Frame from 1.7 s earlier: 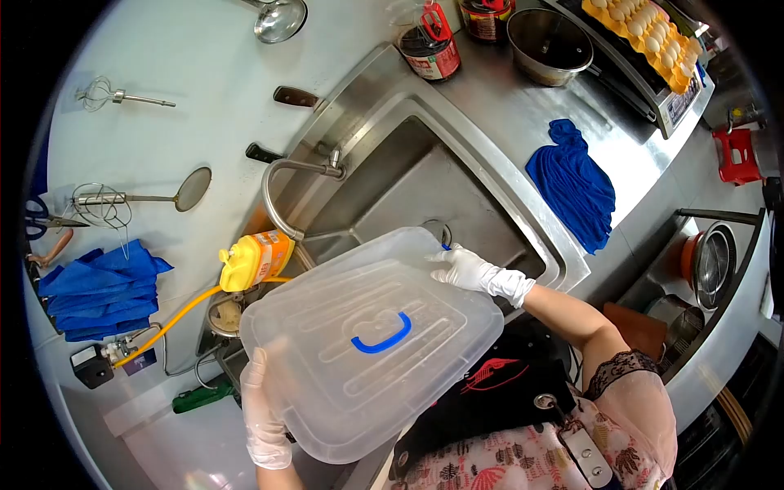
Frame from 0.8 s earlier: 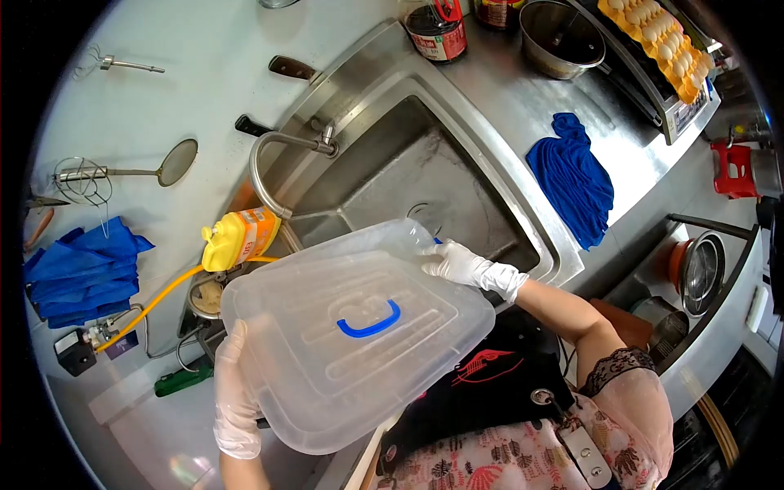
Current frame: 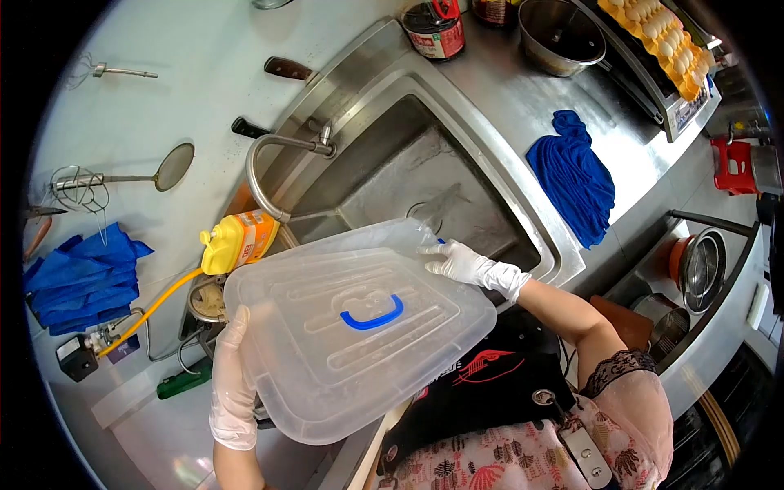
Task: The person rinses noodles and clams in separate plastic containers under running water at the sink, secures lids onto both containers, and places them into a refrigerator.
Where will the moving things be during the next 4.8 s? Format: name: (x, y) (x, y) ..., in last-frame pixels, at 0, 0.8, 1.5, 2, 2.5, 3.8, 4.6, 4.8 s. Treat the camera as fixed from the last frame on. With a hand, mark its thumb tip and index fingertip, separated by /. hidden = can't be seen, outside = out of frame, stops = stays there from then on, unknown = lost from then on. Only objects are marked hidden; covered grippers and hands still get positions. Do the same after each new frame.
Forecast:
clear plastic lid with blue handle: (359, 333) (361, 322) (372, 315) (376, 306) (378, 299) (382, 289) stops
clear plastic container: (365, 311) (367, 305) (374, 302) (376, 297) (378, 294) (374, 292) (374, 298) (373, 300)
left hand: (240, 308)/(265, 303) (246, 290)/(266, 282) (264, 271)/(280, 266) (269, 249)/(290, 253) (276, 238)/(296, 242) (297, 214)/(303, 212) (322, 212)/(327, 222) (318, 215)/(324, 224)

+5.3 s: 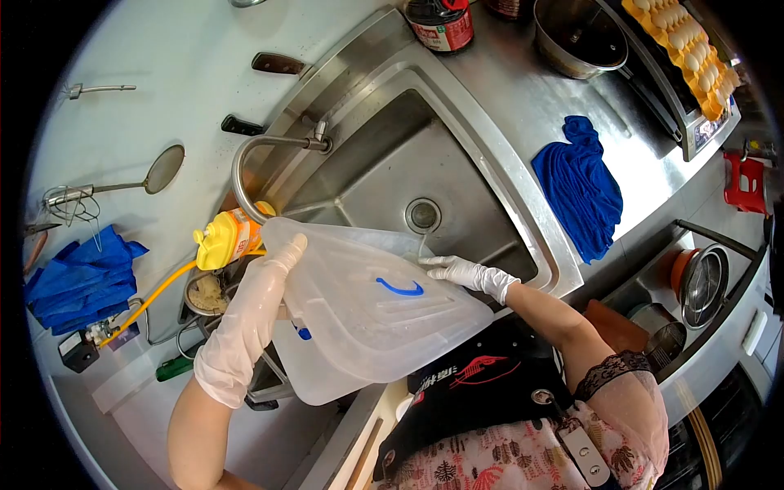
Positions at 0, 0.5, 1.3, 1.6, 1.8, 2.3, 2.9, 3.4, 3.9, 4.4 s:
clear plastic lid with blue handle: (375, 303) (374, 318) (394, 260) (394, 268) (367, 310) (294, 380) (309, 370) (311, 369) (303, 372) (303, 372)
clear plastic container: (365, 306) (370, 303) (387, 235) (396, 236) (400, 229) (400, 229) (400, 229) (401, 233) (402, 236) (399, 242)
bunch of noodles: hidden hidden hidden (429, 181) (424, 205) (424, 205) (424, 205) (423, 209) (418, 210) (412, 212)
left hand: (298, 235)/(310, 247) (269, 278)/(286, 273) (330, 301)/(340, 298) (334, 312)/(343, 305) (316, 370)/(325, 358) (331, 399)/(320, 397) (352, 384)/(346, 383) (345, 390)/(344, 386) (242, 270)/(236, 255) (363, 271)/(354, 272)
right hand: (428, 276)/(418, 264) (436, 262)/(426, 249) (421, 178)/(413, 177) (423, 181)/(415, 181) (375, 155)/(364, 140) (334, 139)/(314, 131) (350, 157)/(330, 137) (443, 188)/(432, 159) (422, 179)/(400, 157) (409, 178)/(387, 164)

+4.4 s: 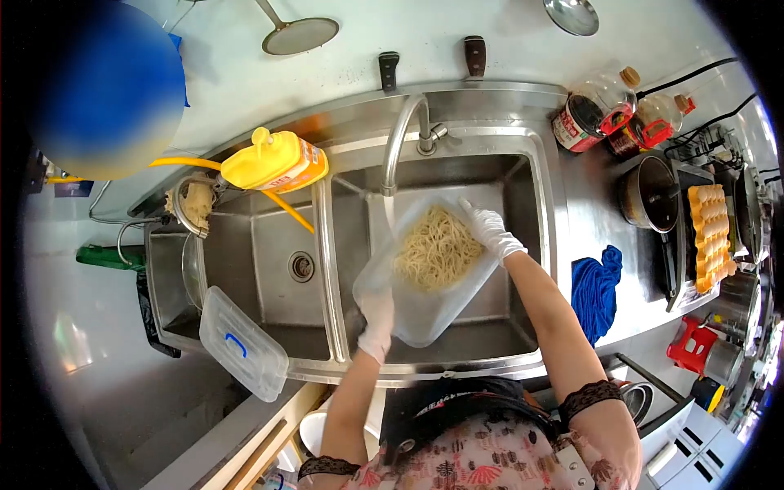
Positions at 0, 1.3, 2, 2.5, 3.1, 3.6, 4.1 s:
bunch of noodles: (437, 247) (437, 251) (410, 255) (429, 259) (416, 259) (416, 268) (426, 260)
curved steel faucet spout: (398, 126) (422, 136) (430, 107) stops
left hand: (386, 280)/(372, 275) (404, 197)/(408, 190) (396, 242)/(399, 243) (403, 269)/(391, 256) (409, 255)/(410, 247) (396, 265)/(396, 250) (418, 248)/(404, 239)
right hand: (474, 222)/(461, 198) (451, 249)/(475, 238) (399, 255)/(408, 239) (449, 266)/(457, 253) (411, 263)/(412, 252) (432, 274)/(434, 263) (430, 253)/(443, 245)

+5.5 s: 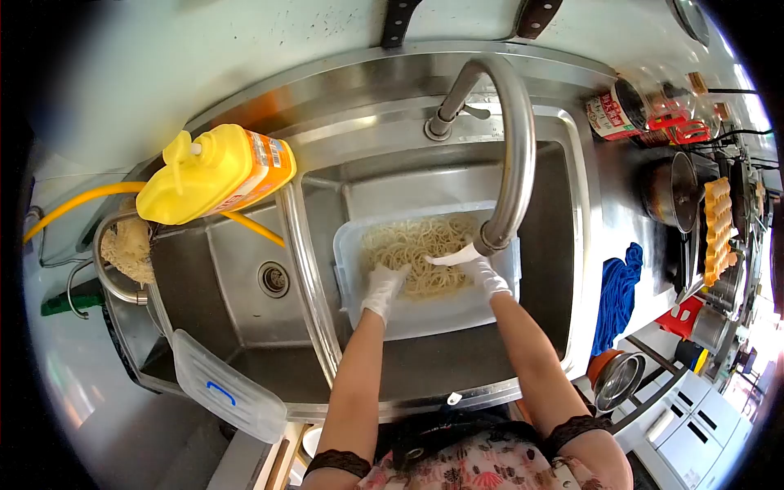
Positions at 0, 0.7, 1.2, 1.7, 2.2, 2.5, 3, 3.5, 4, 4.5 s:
bunch of noodles: (419, 256) (464, 263) (466, 279) (477, 295) (414, 258) (416, 254) (424, 259) (449, 275) (454, 287) (430, 251)
left hand: (407, 267)/(385, 263) (471, 291)/(466, 273) (463, 321)/(457, 308) (475, 354)/(471, 346) (394, 286)/(388, 279) (399, 284)/(383, 264) (429, 266)/(406, 245) (449, 313)/(440, 292) (444, 361)/(441, 353) (408, 270)/(395, 248)
right hand: (443, 259)/(459, 238) (478, 284)/(474, 254) (486, 310)/(490, 264) (495, 318)/(506, 268) (431, 270)/(432, 249) (439, 267)/(439, 244) (418, 263)/(429, 249) (474, 294)/(467, 265) (498, 313)/(501, 262) (452, 262)/(458, 246)

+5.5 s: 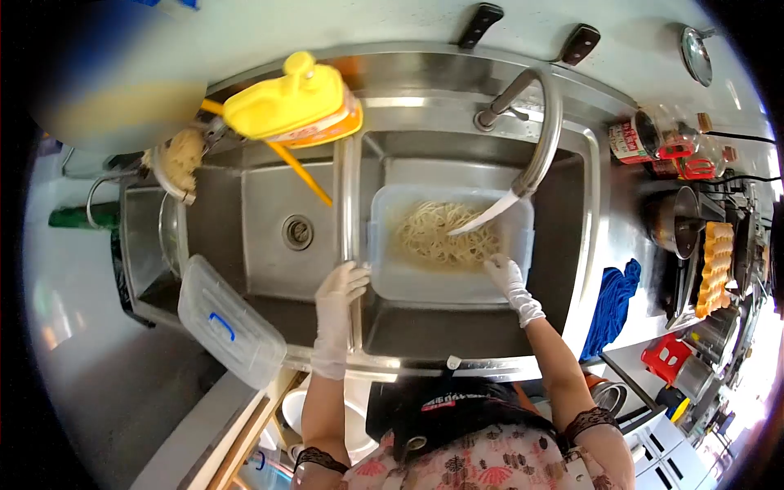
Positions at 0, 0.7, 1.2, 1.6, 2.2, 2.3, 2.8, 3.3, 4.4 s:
clear plastic lid with blue handle: (230, 323) (230, 324) (230, 323) (230, 323) (230, 323) (230, 323) (231, 325) (226, 318) (339, 342)
left hand: (346, 268)/(354, 264) (277, 347)/(285, 343) (357, 304)/(362, 299) (432, 232)/(407, 218) (417, 267)/(402, 255) (350, 294)/(356, 292) (271, 355)/(282, 347) (292, 364)/(283, 357) (258, 399)/(253, 385)
right hand: (486, 261)/(490, 259) (489, 276)/(492, 270) (483, 254)/(493, 246) (462, 229)/(482, 221) (478, 248)/(490, 234) (479, 252)/(487, 240) (472, 287)/(476, 278) (452, 202)/(449, 206) (531, 142)/(545, 116)

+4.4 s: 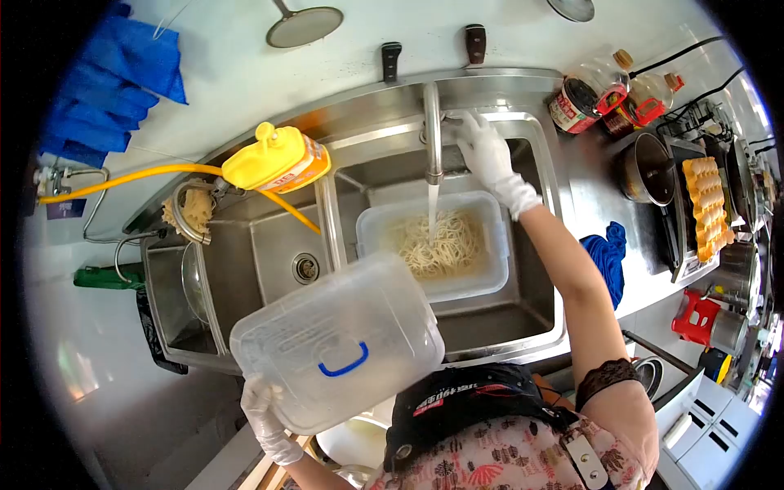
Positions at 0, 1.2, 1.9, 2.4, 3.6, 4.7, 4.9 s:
clear plastic lid with blue handle: (338, 343) (428, 267) (412, 303) (425, 265) (453, 259) (452, 292) (450, 292)
clear plastic container: (434, 247) (434, 247) (434, 247) (429, 253) (447, 252) (442, 283) (441, 281)
steel faucet lever: (457, 120) (439, 115) stops
left hand: (268, 389)/(265, 380) (367, 289)/(366, 275) (341, 315)/(342, 301) (359, 279)/(358, 270) (385, 255)/(385, 259) (423, 273)/(423, 276) (419, 266)/(422, 278)
right hand: (462, 141)/(468, 115) (439, 107)/(437, 105) (446, 189)/(455, 187) (492, 240)/(510, 222) (509, 244)/(516, 224) (499, 264)/(497, 247) (499, 264)/(497, 248)

